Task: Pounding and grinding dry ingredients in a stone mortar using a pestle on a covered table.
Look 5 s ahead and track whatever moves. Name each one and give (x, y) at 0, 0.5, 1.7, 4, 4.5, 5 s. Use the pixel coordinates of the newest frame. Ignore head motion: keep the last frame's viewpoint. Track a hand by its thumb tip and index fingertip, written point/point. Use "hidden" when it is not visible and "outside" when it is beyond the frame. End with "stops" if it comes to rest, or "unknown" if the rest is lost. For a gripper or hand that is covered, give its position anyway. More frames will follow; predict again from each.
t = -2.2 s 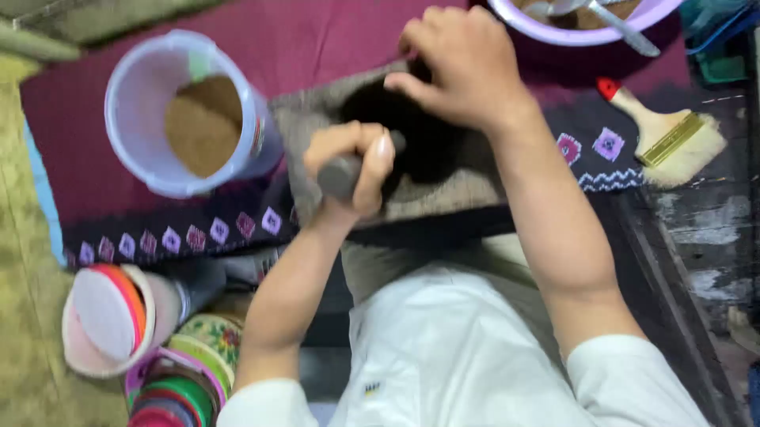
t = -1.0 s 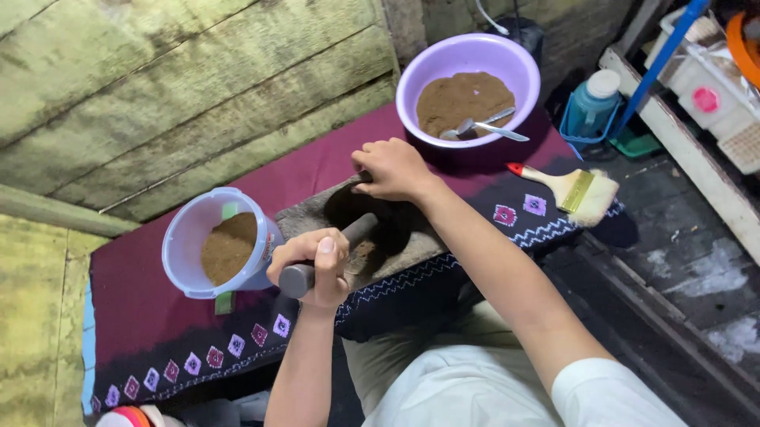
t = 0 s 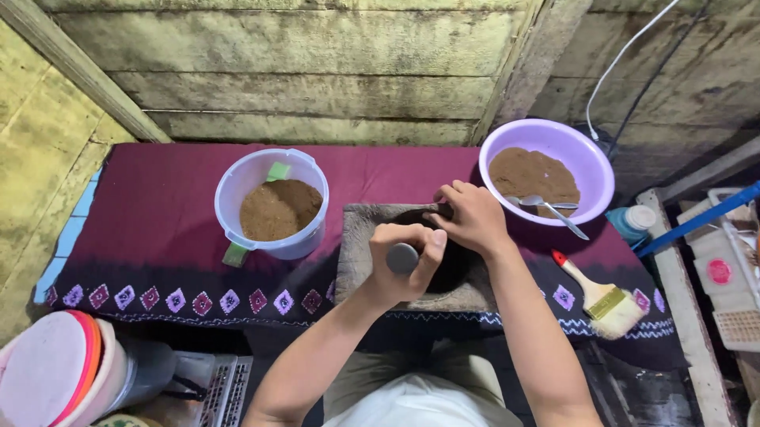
dark gray pestle: (410, 253) (403, 220) (452, 262) (440, 259) (422, 274) (417, 256)
left hand: (446, 229)/(427, 267) (424, 194)/(414, 211) (398, 188)/(383, 207) (422, 197)/(387, 209) (420, 198)/(385, 217) (416, 198)/(383, 217)
right hand: (432, 217)/(437, 200) (453, 181)/(438, 160) (462, 257)/(469, 285) (458, 244)/(459, 265) (439, 269)/(452, 292) (425, 250)/(438, 270)

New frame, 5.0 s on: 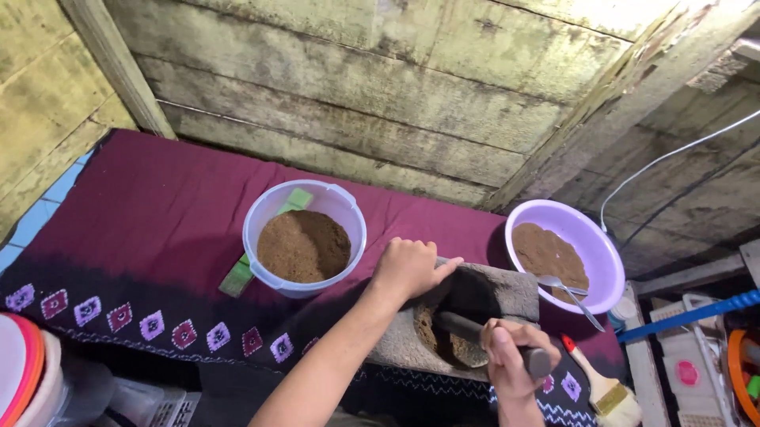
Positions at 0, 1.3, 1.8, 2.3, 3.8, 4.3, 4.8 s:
dark gray pestle: (484, 337) (531, 385) (547, 379) (514, 363) (499, 358) (511, 381) (502, 343)
right hand: (497, 333)/(506, 357) (531, 372)/(535, 401) (551, 369)/(546, 396) (522, 346)/(519, 380) (513, 340)/(506, 360) (524, 367)/(526, 394) (504, 318)/(501, 347)

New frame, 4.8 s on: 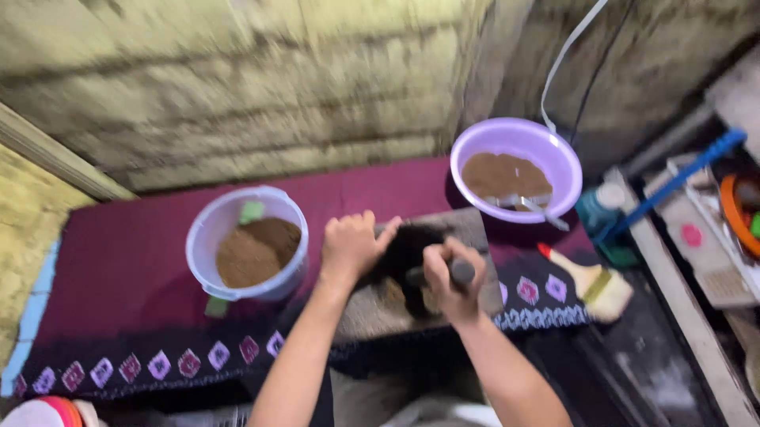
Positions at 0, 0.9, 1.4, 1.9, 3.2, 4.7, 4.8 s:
dark gray pestle: (437, 275) (423, 290) (446, 290) (435, 285) (436, 285) (459, 289) (426, 278)
right hand: (430, 252)/(439, 279) (438, 274)/(448, 304) (480, 288)/(494, 308) (444, 272)/(457, 287) (450, 269)/(463, 297) (554, 310)/(534, 305) (426, 257)/(447, 288)

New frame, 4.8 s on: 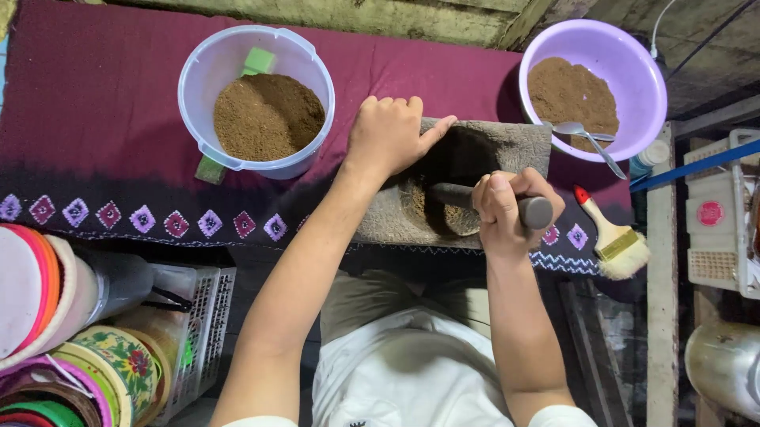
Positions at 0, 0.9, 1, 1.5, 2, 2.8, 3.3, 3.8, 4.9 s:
dark gray pestle: (484, 200) (500, 221) (492, 212) (509, 237) (486, 213) (508, 213) (493, 249) (491, 212) (475, 225)
right hand: (495, 177)/(506, 218) (550, 210)/(563, 232) (504, 189)/(513, 225) (523, 230)/(523, 264) (482, 189)/(500, 220) (528, 199)/(529, 232) (500, 223)/(493, 263) (493, 176)/(496, 215) (472, 195)/(475, 236)

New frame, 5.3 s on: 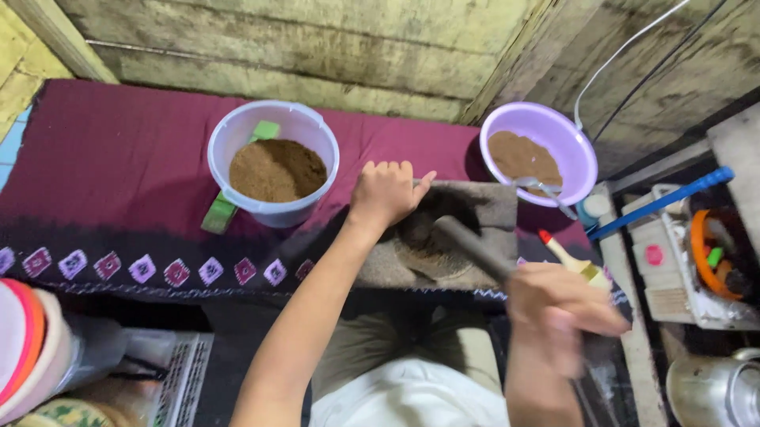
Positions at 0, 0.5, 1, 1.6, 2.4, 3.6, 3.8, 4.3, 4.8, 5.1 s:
dark gray pestle: (505, 273) (471, 256) (526, 272) (471, 228) (481, 216) (485, 219) (513, 219) (474, 216) (470, 216) (502, 215)
right hand: (560, 290)/(553, 320) (471, 241)/(479, 271) (564, 298)/(557, 309) (472, 201)/(480, 233) (475, 190)/(479, 219) (482, 201)/(488, 234) (517, 216)/(523, 226) (480, 210)/(495, 236) (464, 197)/(481, 226) (519, 209)/(532, 230)

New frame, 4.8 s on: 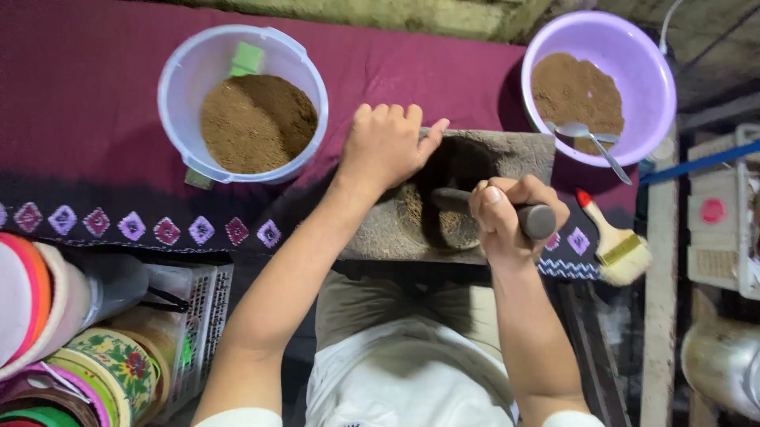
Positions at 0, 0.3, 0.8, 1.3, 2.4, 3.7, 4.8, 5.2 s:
dark gray pestle: (489, 209) (530, 232) (496, 226) (505, 248) (477, 209) (492, 216) stops
right hand: (483, 185)/(502, 221) (557, 228)/(570, 260) (505, 208)/(514, 248) (510, 230)/(513, 270) (470, 178)/(485, 216) (489, 188)/(500, 229) (498, 184)/(510, 222) (496, 197)/(505, 228)

